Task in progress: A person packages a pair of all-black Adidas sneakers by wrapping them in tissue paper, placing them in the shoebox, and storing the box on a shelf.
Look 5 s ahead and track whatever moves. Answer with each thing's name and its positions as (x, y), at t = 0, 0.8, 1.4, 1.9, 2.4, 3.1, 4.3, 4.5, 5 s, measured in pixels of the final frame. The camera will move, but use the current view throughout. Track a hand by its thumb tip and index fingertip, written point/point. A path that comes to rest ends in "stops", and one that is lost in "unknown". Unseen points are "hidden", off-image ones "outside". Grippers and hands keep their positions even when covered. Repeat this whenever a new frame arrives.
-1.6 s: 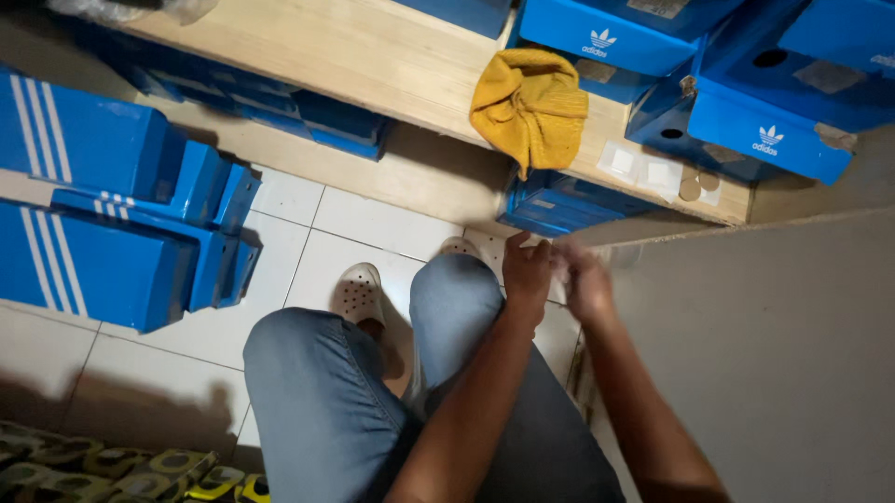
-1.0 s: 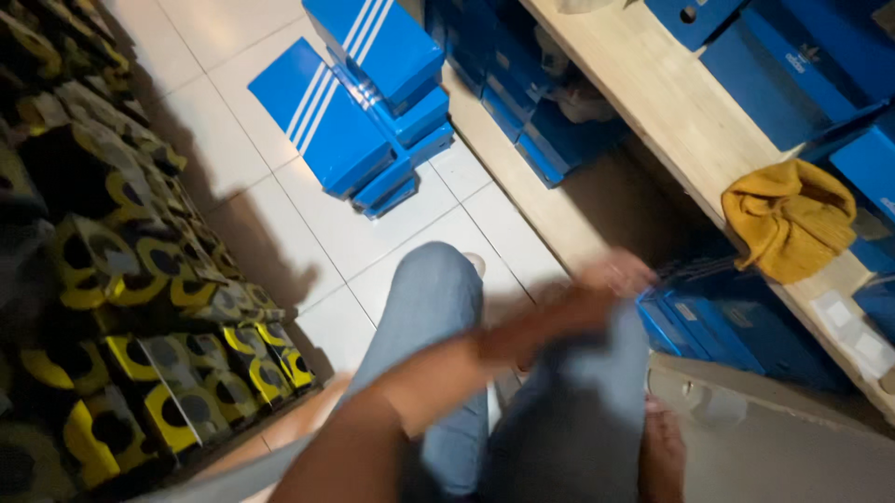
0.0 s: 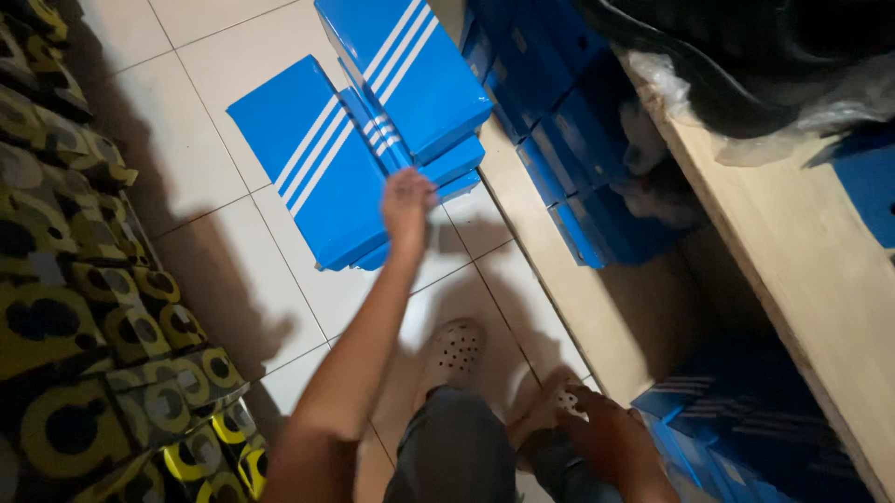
blue Adidas shoebox: (406, 73) (431, 123) (453, 135) (466, 172) (462, 302) outside outside outside outside
left hand: (418, 186)/(415, 176) (462, 204)/(430, 197) (473, 192)/(437, 204) (485, 235)/(473, 237) outside outside outside outside outside
right hand: (571, 444)/(558, 421) (557, 417)/(555, 406) (569, 423)/(562, 396) (567, 435)/(557, 428) (623, 462)/(619, 439) outside outside outside outside

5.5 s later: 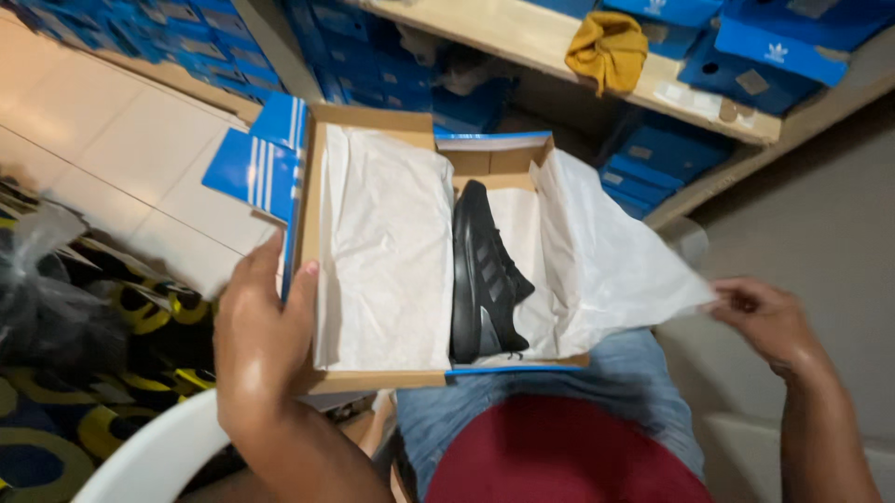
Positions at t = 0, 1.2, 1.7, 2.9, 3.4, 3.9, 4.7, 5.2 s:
blue Adidas shoebox: (436, 251) (429, 258) (423, 252) (422, 260) (429, 277) (429, 258) (425, 258) (489, 204)
black Adidas sneaker: (485, 277) (485, 277) (485, 277) (468, 278) (465, 239) outside (487, 13) (487, 13)
white tissue paper: (475, 254) (518, 259) (520, 248) (443, 267) (442, 275) (461, 264) (456, 261) (506, 229)
left hand: (307, 277)/(280, 238) (627, 309)/(565, 248) (600, 292)/(550, 257) (612, 364)/(591, 307) (602, 352)/(600, 297) (590, 289)/(542, 265) (594, 365)/(583, 306) (540, 349)/(603, 303)
right hand: (712, 318)/(712, 297) (790, 234)/(740, 251) (753, 243)/(740, 237) (432, 230)/(434, 202) (495, 218)/(469, 187) outside (461, 163)/(462, 162) (549, 205)/(520, 204)

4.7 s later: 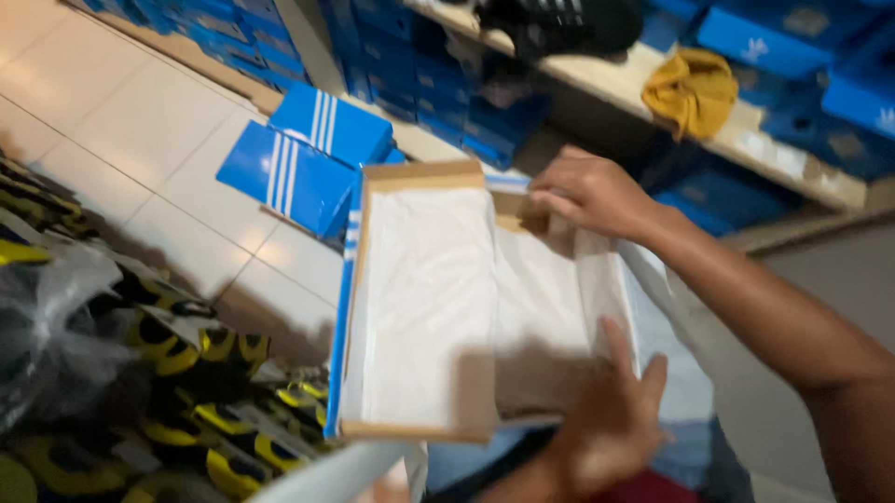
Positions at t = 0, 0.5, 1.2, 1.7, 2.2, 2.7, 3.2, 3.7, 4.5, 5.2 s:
blue Adidas shoebox: (475, 300) (571, 263) (587, 253) (583, 254) (586, 258) (584, 258) (586, 251) (605, 284) (598, 288) (608, 291)
white tissue paper: (510, 307) (576, 283) (599, 291) (594, 288) (598, 285) (591, 280) (588, 279) (611, 292) (591, 295) (594, 296)
left hand: (668, 449)/(658, 380) (618, 433)/(706, 398) (650, 444)/(673, 416) (659, 439)/(673, 415) (657, 439)/(669, 420) (647, 444)/(668, 420) (650, 450)/(665, 429) (563, 315)/(542, 275) (452, 268)/(443, 250) (442, 251)/(444, 259)
right hand: (535, 207)/(531, 203) (617, 256)/(582, 249) (714, 301)/(696, 300) (677, 244)/(665, 239) (669, 259)/(658, 209) (598, 363)/(568, 347) (602, 304)/(613, 308) (550, 308)/(527, 284) (501, 253)/(500, 242) (529, 202)/(530, 195)

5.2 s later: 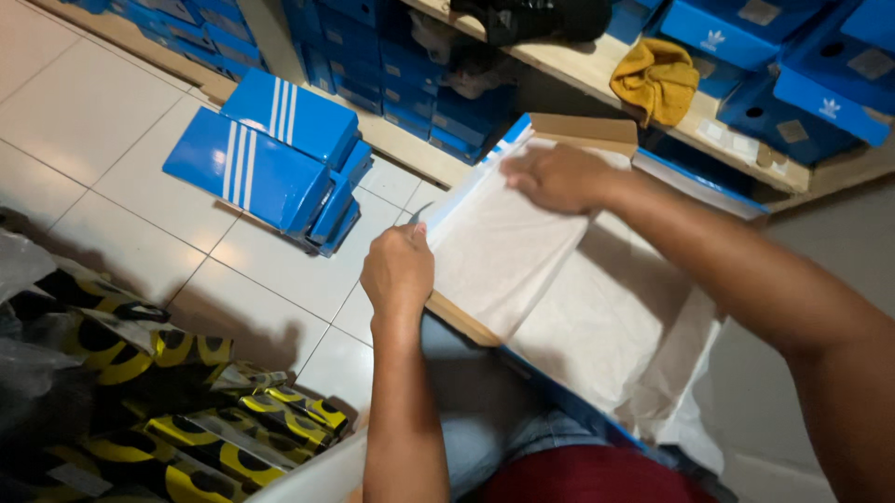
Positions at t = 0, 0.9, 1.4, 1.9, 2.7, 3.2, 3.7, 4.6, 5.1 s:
blue Adidas shoebox: (587, 272) (584, 263) (579, 257) (580, 261) (527, 304) (508, 295) (504, 289) (504, 280) (504, 278)
white tissue paper: (573, 279) (589, 264) (579, 271) (587, 275) (525, 291) (530, 292) (517, 293) (514, 296) (510, 279)
left hand: (419, 238)/(422, 247) (578, 293)/(551, 241) (507, 336)/(546, 238) (530, 332)/(550, 248) (503, 318)/(477, 337) (613, 376)/(616, 384) (632, 400)/(619, 416) (579, 384)/(570, 380) (614, 388)/(612, 397)
right hand: (507, 185)/(506, 180) (570, 306)/(585, 329) (609, 240)/(616, 247) (606, 211)/(609, 196) (540, 303)/(551, 311) (685, 290)/(662, 270) (590, 333)/(594, 333) (526, 211)/(529, 205) (568, 330)/(580, 346)

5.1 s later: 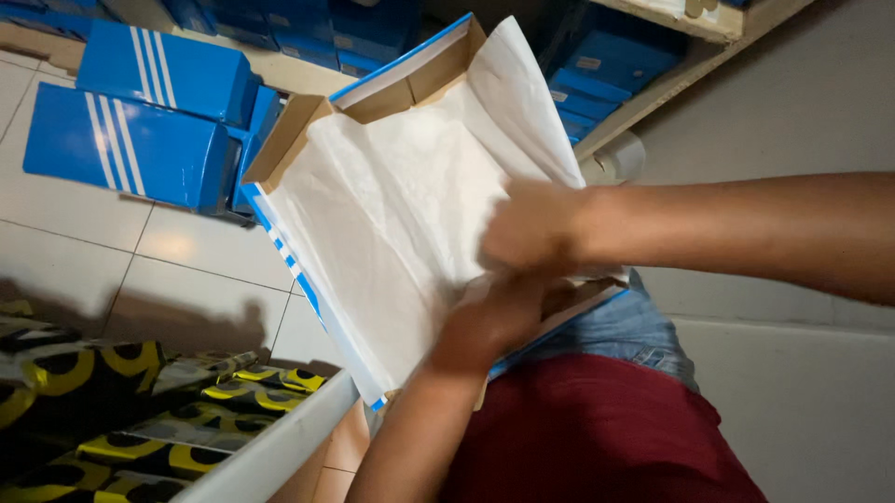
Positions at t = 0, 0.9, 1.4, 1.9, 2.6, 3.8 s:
blue Adidas shoebox: (427, 210) (435, 212) (450, 208) (455, 199) (456, 202) (492, 218)
white tissue paper: (434, 210) (446, 212) (462, 203) (460, 214) (478, 220) (494, 210)
left hand: (558, 299)/(561, 306) (523, 315)/(573, 300) (470, 269)/(526, 243) (441, 251)/(450, 234) (455, 144)/(469, 145) (588, 203)/(552, 183)
right hand: (506, 250)/(522, 263) (451, 134)/(466, 122) (462, 247)/(472, 262) (441, 238)/(453, 247) (551, 369)/(523, 320) (639, 304)/(618, 291)

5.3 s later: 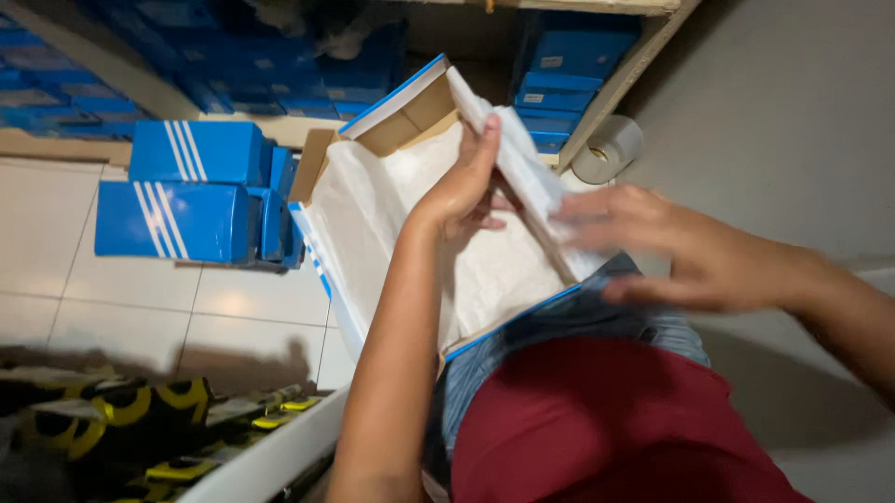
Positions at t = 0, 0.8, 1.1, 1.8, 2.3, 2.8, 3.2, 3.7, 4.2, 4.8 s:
blue Adidas shoebox: (441, 217) (433, 230) (475, 173) (426, 226) (427, 243) (424, 237) (414, 232) (402, 237) (417, 237) (421, 261)
white tissue paper: (447, 231) (470, 178) (528, 100) (433, 196) (425, 220) (405, 229) (404, 238) (393, 237) (411, 244) (415, 266)
left hand: (494, 125)/(490, 125) (527, 164)/(465, 135) (518, 124)/(463, 109) (427, 127)/(413, 145) (436, 148)/(394, 176) (258, 135)/(264, 136) (281, 155)/(302, 172) (260, 167)/(231, 183) (375, 159)/(344, 135) (350, 164)/(328, 163)
right hand: (609, 296)/(565, 255) (484, 168)/(475, 195) (565, 224)/(563, 226) (518, 180)/(519, 192) (530, 185)/(530, 195) (474, 86)/(437, 29) (337, 189)/(337, 171) (343, 191)/(346, 188) (396, 212)/(400, 199) (394, 214)/(387, 194)

